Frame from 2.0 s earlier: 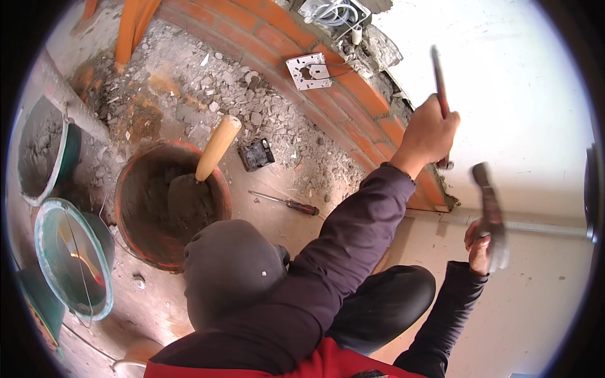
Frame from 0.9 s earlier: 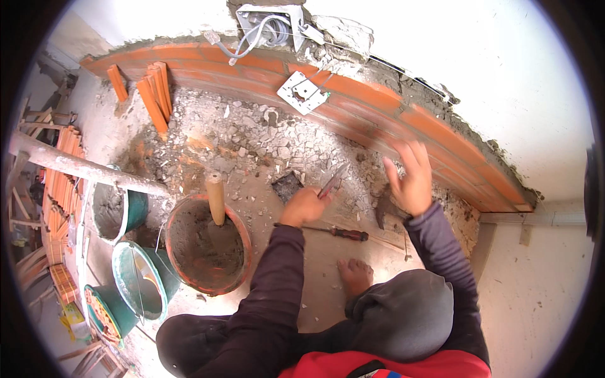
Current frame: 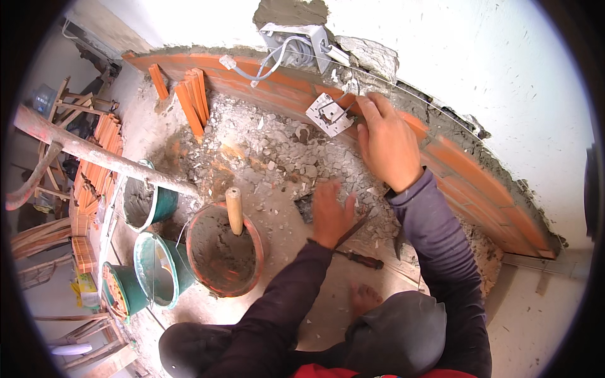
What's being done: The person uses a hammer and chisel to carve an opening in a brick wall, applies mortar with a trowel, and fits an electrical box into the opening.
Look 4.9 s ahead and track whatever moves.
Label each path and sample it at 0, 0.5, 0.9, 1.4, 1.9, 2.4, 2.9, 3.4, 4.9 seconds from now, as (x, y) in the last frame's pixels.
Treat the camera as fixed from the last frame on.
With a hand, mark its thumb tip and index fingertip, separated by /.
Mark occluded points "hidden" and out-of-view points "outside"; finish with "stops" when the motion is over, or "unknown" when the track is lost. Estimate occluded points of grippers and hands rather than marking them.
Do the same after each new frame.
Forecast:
black square electrical box: (305, 208) (305, 208) (305, 208) (317, 210) (328, 209) (316, 221) (353, 188) (364, 107) (360, 70)
white wired socket plate: (329, 114) (326, 116) (308, 110) (324, 111) (328, 116) stops
left hand: (353, 197)/(336, 184) (337, 134)/(307, 99) (318, 130)/(294, 91) (339, 130)/(305, 94) (309, 145)/(310, 148) (312, 210)/(293, 204) (351, 212)/(334, 166) (400, 116)/(347, 98) (403, 85)/(352, 64)
right hand: (366, 125)/(363, 104) (359, 113)/(348, 93) (354, 110)/(344, 100) (317, 210)/(325, 202) (339, 216)/(334, 218) (324, 224)/(321, 227) (374, 185)/(375, 179) (355, 343)/(344, 305) (292, 326)/(286, 289)

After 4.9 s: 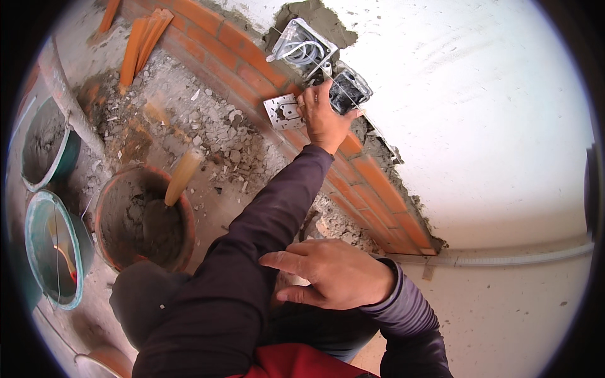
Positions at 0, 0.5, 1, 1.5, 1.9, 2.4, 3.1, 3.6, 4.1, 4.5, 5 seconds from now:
claw hammer with orange and black handle: (310, 227) (310, 227) (310, 227) (310, 227) (310, 227) (310, 227) (310, 227) (321, 244) (322, 243) (458, 258) (408, 283)
steel chisel: (276, 222) (276, 222) (276, 222) (276, 222) (276, 222) (276, 222) (276, 222) (276, 222) (301, 205) (370, 143) (362, 119)
black square electrical box: (347, 93) (347, 92) (344, 93) (345, 93) (346, 93) (346, 93) (302, 133) (262, 165) (232, 191) stops
left hand: (357, 112)/(331, 83) (354, 110)/(330, 78) (355, 109)/(330, 78) (353, 110)/(330, 80) (352, 111)/(332, 81) (353, 110)/(330, 82) (300, 152)/(284, 115) (248, 205)/(237, 186) (285, 216)/(274, 218) (358, 116)/(368, 134) (367, 102)/(374, 116)

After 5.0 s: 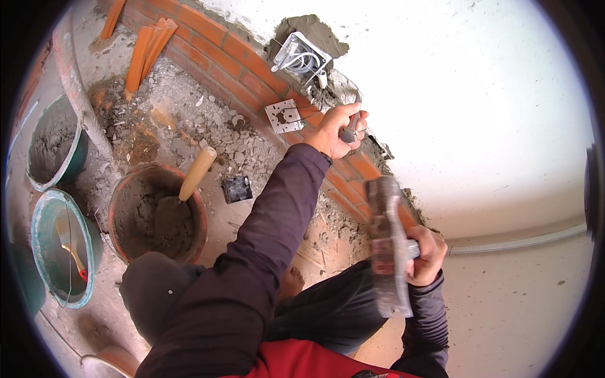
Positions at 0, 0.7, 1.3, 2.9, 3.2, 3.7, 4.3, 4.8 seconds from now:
claw hammer with orange and black handle: (401, 249) (392, 258) (403, 195) (392, 212) (395, 244) (409, 246) (388, 236) (390, 220)
steel chisel: (354, 117) (364, 113) (360, 113) (353, 115) (353, 111) (361, 114) (340, 107) (346, 105)
left hand: (358, 103)/(365, 115) (372, 103)/(374, 113) (376, 105)/(374, 114) (366, 102)/(362, 108) (364, 98)/(365, 105) (368, 96)/(367, 103) (355, 90)/(356, 97) (355, 86)/(359, 93)
right hand: (388, 261)/(406, 238) (378, 234)/(396, 215) (396, 208)/(402, 201) (384, 225)/(393, 211) (379, 235)/(395, 222) (393, 210)/(396, 204) (373, 227)/(392, 217) (378, 202)/(388, 199)

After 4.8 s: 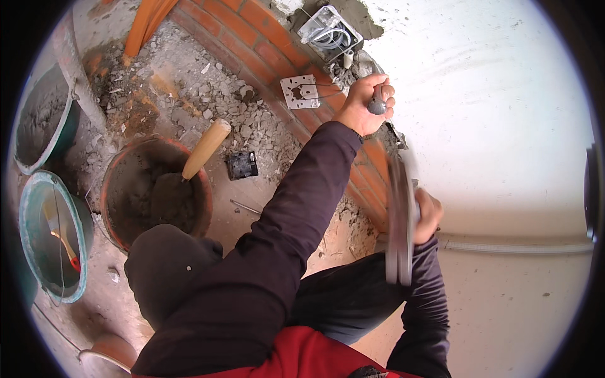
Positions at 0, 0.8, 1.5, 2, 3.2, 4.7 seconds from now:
claw hammer with orange and black handle: (406, 215) (361, 224) (352, 155) (335, 209) (340, 221) (416, 173)
steel chisel: (377, 93) (343, 85) (344, 77) (343, 76) (345, 82) (382, 89)
left hand: (382, 74)/(385, 81) (362, 71)/(363, 82) (361, 68)/(361, 79) (359, 66)/(359, 77) (359, 73)/(357, 83) (394, 85)/(392, 92)
right hand: (398, 197)/(404, 192) (363, 234)/(386, 207) (355, 183)/(378, 183) (353, 205)/(375, 197) (354, 206)/(381, 193) (409, 196)/(409, 189)

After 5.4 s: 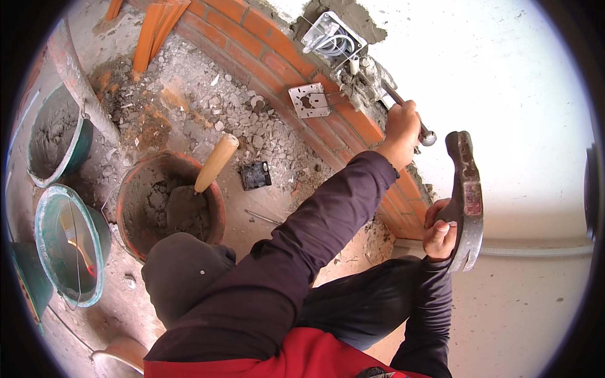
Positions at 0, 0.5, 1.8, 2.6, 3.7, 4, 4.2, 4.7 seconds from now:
claw hammer with orange and black handle: (456, 210) (461, 272) (483, 211) (466, 177) (456, 163) (511, 233) (468, 171) (522, 246)
steel chisel: (405, 109) (407, 105) (408, 112) (414, 99) (406, 91) (413, 93) (409, 92) (409, 100)
left hand: (409, 102)/(412, 112) (415, 100)/(414, 108) (415, 107)/(414, 116) (420, 95)/(422, 104) (414, 88)/(417, 94) (414, 87)/(420, 92) (414, 87)/(418, 92) (412, 96)/(418, 104)
right hand: (443, 222)/(433, 210) (446, 250)/(439, 226) (478, 229)/(452, 217) (471, 211)/(445, 210) (470, 187)/(440, 195) (495, 226)/(465, 204) (473, 187)/(444, 198) (524, 268)/(489, 227)

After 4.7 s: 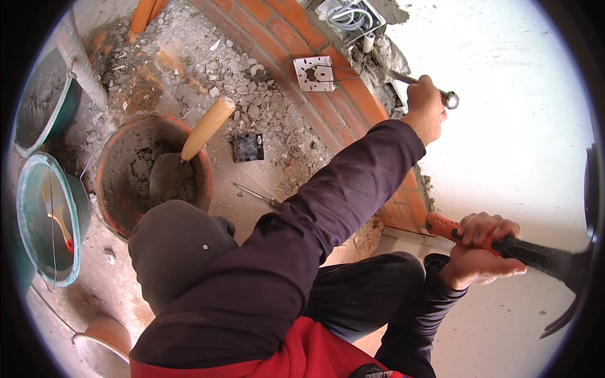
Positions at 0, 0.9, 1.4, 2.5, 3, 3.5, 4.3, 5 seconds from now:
claw hammer with orange and black handle: (525, 252) (481, 185) (467, 166) (482, 201) (499, 222) (458, 171) (453, 164) (470, 173)
steel chisel: (422, 86) (423, 87) (417, 86) (416, 93) (414, 93) (410, 89) (415, 76) (415, 75)
left hand: (426, 83)/(431, 91) (429, 84)/(433, 93) (425, 80)/(428, 88) (425, 94)/(427, 99) (424, 94)/(424, 100) (420, 90)/(418, 95) (430, 75)/(430, 86) (418, 72)/(425, 84)
right hand: (525, 275)/(494, 228) (474, 217)/(445, 209) (469, 184)/(440, 197) (472, 220)/(442, 211) (499, 243)/(464, 217) (456, 198)/(430, 205) (452, 186)/(429, 196) (465, 205)/(440, 201)

